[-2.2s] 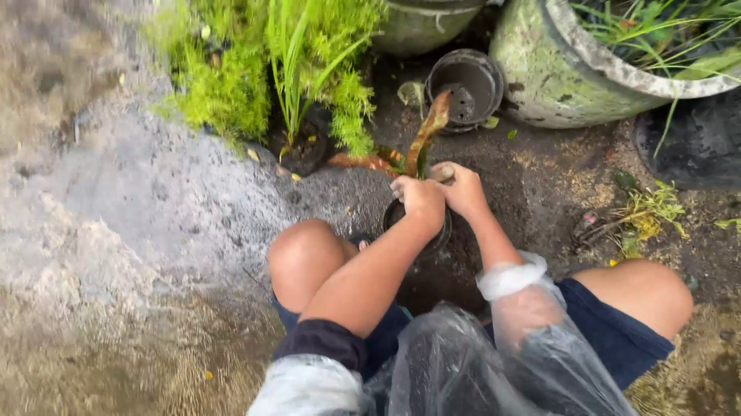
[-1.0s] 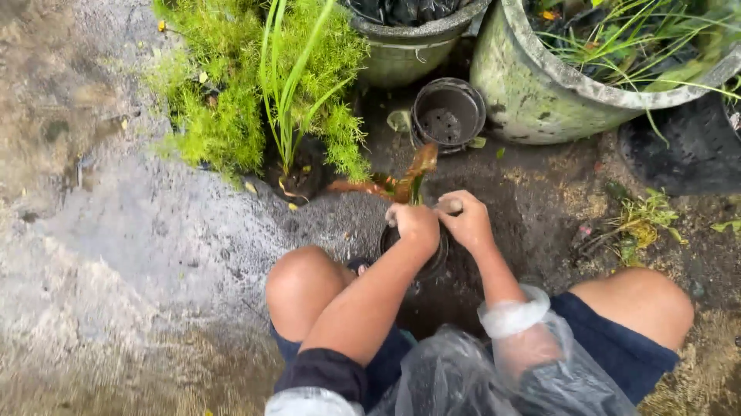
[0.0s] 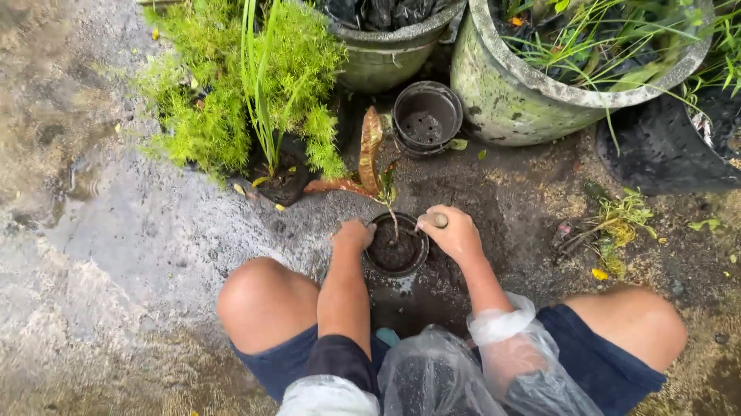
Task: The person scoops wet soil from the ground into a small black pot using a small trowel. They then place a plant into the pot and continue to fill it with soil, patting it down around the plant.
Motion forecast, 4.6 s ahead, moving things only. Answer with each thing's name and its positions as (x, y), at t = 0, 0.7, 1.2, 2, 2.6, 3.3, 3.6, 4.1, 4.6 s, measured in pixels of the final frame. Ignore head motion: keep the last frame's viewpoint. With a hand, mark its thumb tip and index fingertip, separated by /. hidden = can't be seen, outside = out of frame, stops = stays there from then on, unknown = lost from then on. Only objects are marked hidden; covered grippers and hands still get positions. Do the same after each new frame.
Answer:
small metal trowel with wooden handle: (430, 222) (433, 217) (432, 218) (428, 225) (419, 216) (423, 219) (424, 220) (428, 227) (433, 241)
seedling with reddish-brown leaves: (375, 190) (377, 184) (356, 187) (360, 188) (366, 191) (369, 190) (369, 189) (368, 183) (370, 182)
left hand: (370, 226)/(357, 229) (370, 224)/(365, 229) (363, 227)/(362, 233) (365, 220)/(360, 217) stops
right hand: (421, 225)/(429, 214) (429, 220)/(435, 212) (431, 221)/(439, 213) (441, 226)/(433, 209) (433, 204)/(438, 212) (437, 213)/(441, 217) (443, 211)/(446, 215) (453, 221)/(459, 228) (448, 244)/(454, 247)

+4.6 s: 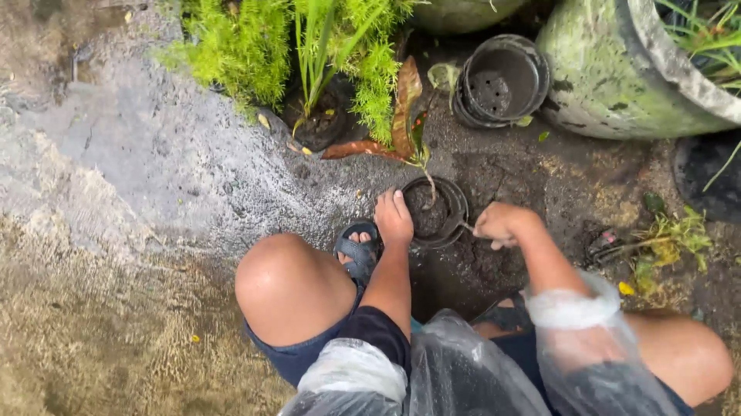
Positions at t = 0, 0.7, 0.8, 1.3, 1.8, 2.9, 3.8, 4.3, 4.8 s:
small metal trowel with wooden handle: (467, 226) (460, 242) (455, 242) (438, 241) (440, 251) (425, 237) (414, 224) (413, 224) (428, 234)
small black pot filled with soil: (433, 213) (437, 209) (439, 210) (437, 209) (434, 214) (426, 197) stops
seedling with reddish-brown leaves: (409, 150) (407, 149) (414, 149) (413, 148) (408, 149) (363, 158) (368, 159) (369, 161) (363, 157)
left hand: (397, 191)/(395, 188) (399, 191)/(397, 191) (401, 189)/(400, 190) (398, 189)/(398, 188) (409, 197)/(393, 202) (394, 203)/(392, 225) (385, 195)/(381, 202) stops
right hand: (483, 233)/(487, 236) (475, 255)/(475, 258) (471, 256)/(478, 271) (440, 256)/(445, 262) (444, 267)/(450, 263) (432, 245)/(438, 251) (411, 248)/(417, 236) (404, 248)/(412, 242) (436, 258)/(436, 253)

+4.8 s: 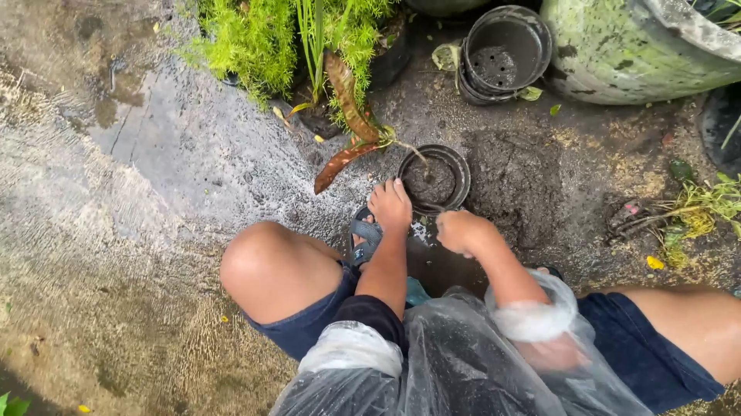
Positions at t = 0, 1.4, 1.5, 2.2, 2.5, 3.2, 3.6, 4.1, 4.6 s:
small metal trowel with wooden handle: (437, 209) (454, 211) (474, 205) (463, 179) (456, 167) (463, 190) (462, 185) (461, 182) (455, 181)
seedling with reddish-brown leaves: (372, 136) (366, 134) (365, 134) (400, 119) (412, 124) stops
left hand: (398, 180)/(392, 180) (389, 175)/(391, 175) (389, 172)/(390, 172) (400, 166)/(399, 163) (397, 166)/(400, 162) (396, 168)/(393, 165) (396, 170)/(394, 168) stops
right hand: (444, 232)/(446, 228) (469, 241)/(466, 227) (483, 237)/(480, 221) (470, 196)/(465, 179) (466, 191)/(462, 176) (460, 220)/(471, 204) (453, 206)/(463, 197) (455, 203)/(462, 197) (451, 200)/(456, 197)

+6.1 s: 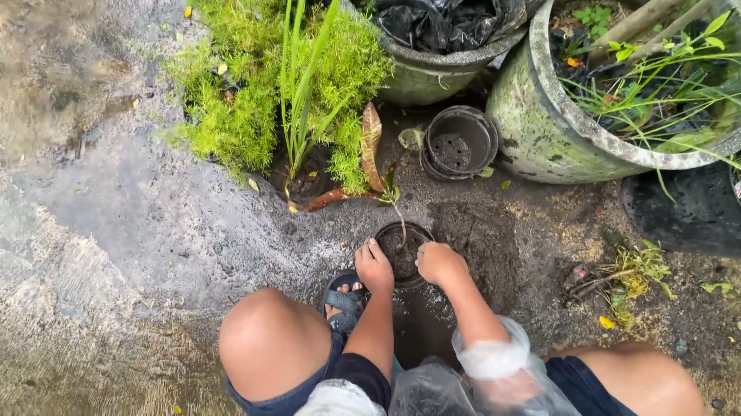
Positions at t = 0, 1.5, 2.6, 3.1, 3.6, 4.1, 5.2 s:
small metal trowel with wooden handle: (419, 251) (411, 251) (443, 285) (567, 261) (510, 310) (481, 313) (504, 294)
seedling with reddish-brown leaves: (380, 193) (381, 188) (375, 172) stops
left hand: (371, 241)/(369, 239) (372, 239)/(369, 237) (397, 238)/(379, 219) (489, 265)/(480, 266) (479, 274)/(486, 263) (488, 268)/(493, 266) (487, 278)/(487, 272)
right hand: (424, 255)/(427, 252) (426, 277)/(424, 281) (472, 326)/(471, 312) (558, 297)/(554, 290) (503, 332)/(498, 329) (474, 330)/(467, 337) (495, 316)/(483, 316)

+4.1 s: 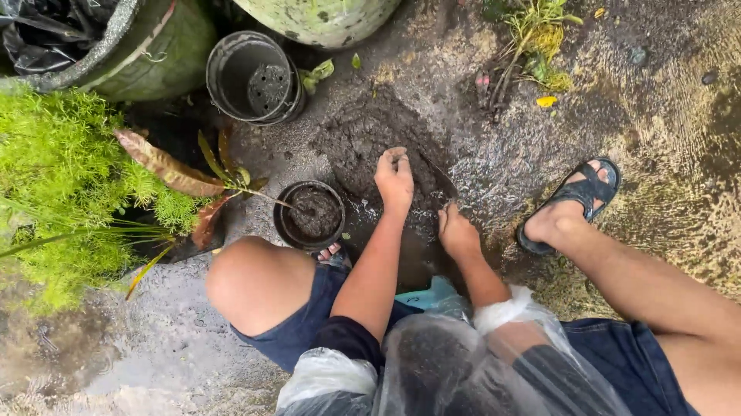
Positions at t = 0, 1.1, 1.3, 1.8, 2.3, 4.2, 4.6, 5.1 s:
small metal trowel with wooden handle: (441, 191) (437, 162) (436, 175) (445, 187) (443, 174) (461, 179) (453, 172) (448, 172)
left hand: (399, 157)/(403, 150) (414, 161)/(414, 155) (418, 161)/(418, 155) (417, 158)/(417, 153) (425, 160)/(422, 154) (419, 154)/(423, 146) (408, 150)/(413, 145) (418, 152)/(421, 147)
right hand: (443, 212)/(449, 218) (440, 190)/(440, 194) (435, 194)/(434, 202) (455, 205)/(449, 223) (446, 192)/(444, 210) (465, 196)/(470, 209) (451, 197)/(463, 198) (444, 202)/(456, 202)

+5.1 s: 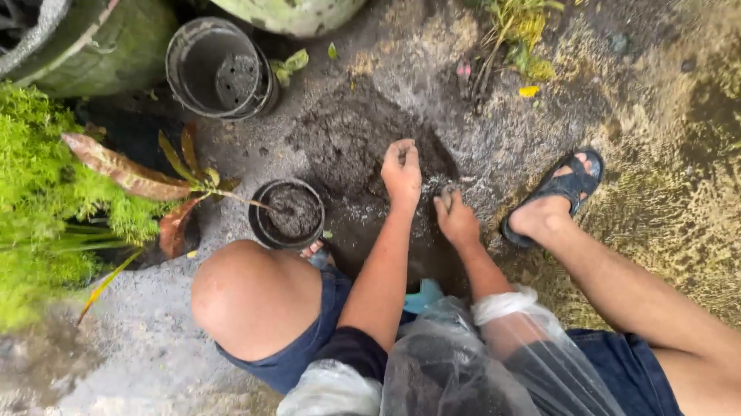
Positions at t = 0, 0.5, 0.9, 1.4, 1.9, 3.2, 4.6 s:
small metal trowel with wooden handle: (440, 171) (463, 169) (442, 186) (448, 159) (449, 161) (475, 175) (339, 204)
seedling with reddish-brown leaves: (197, 190) (197, 190) (197, 190) (197, 190) (197, 190) (197, 190) (228, 203)
left hand: (408, 152)/(411, 147) (414, 145)/(414, 143) (397, 143)/(401, 141) (355, 138)/(356, 132) (379, 145)/(379, 140) (411, 144)/(411, 142) (268, 208)/(274, 201)
right hand: (437, 202)/(449, 202) (461, 204)/(475, 204) (499, 213)/(505, 214) (463, 169)/(457, 180) (444, 193)/(451, 187) (465, 197)/(473, 195) (358, 223)/(366, 203)

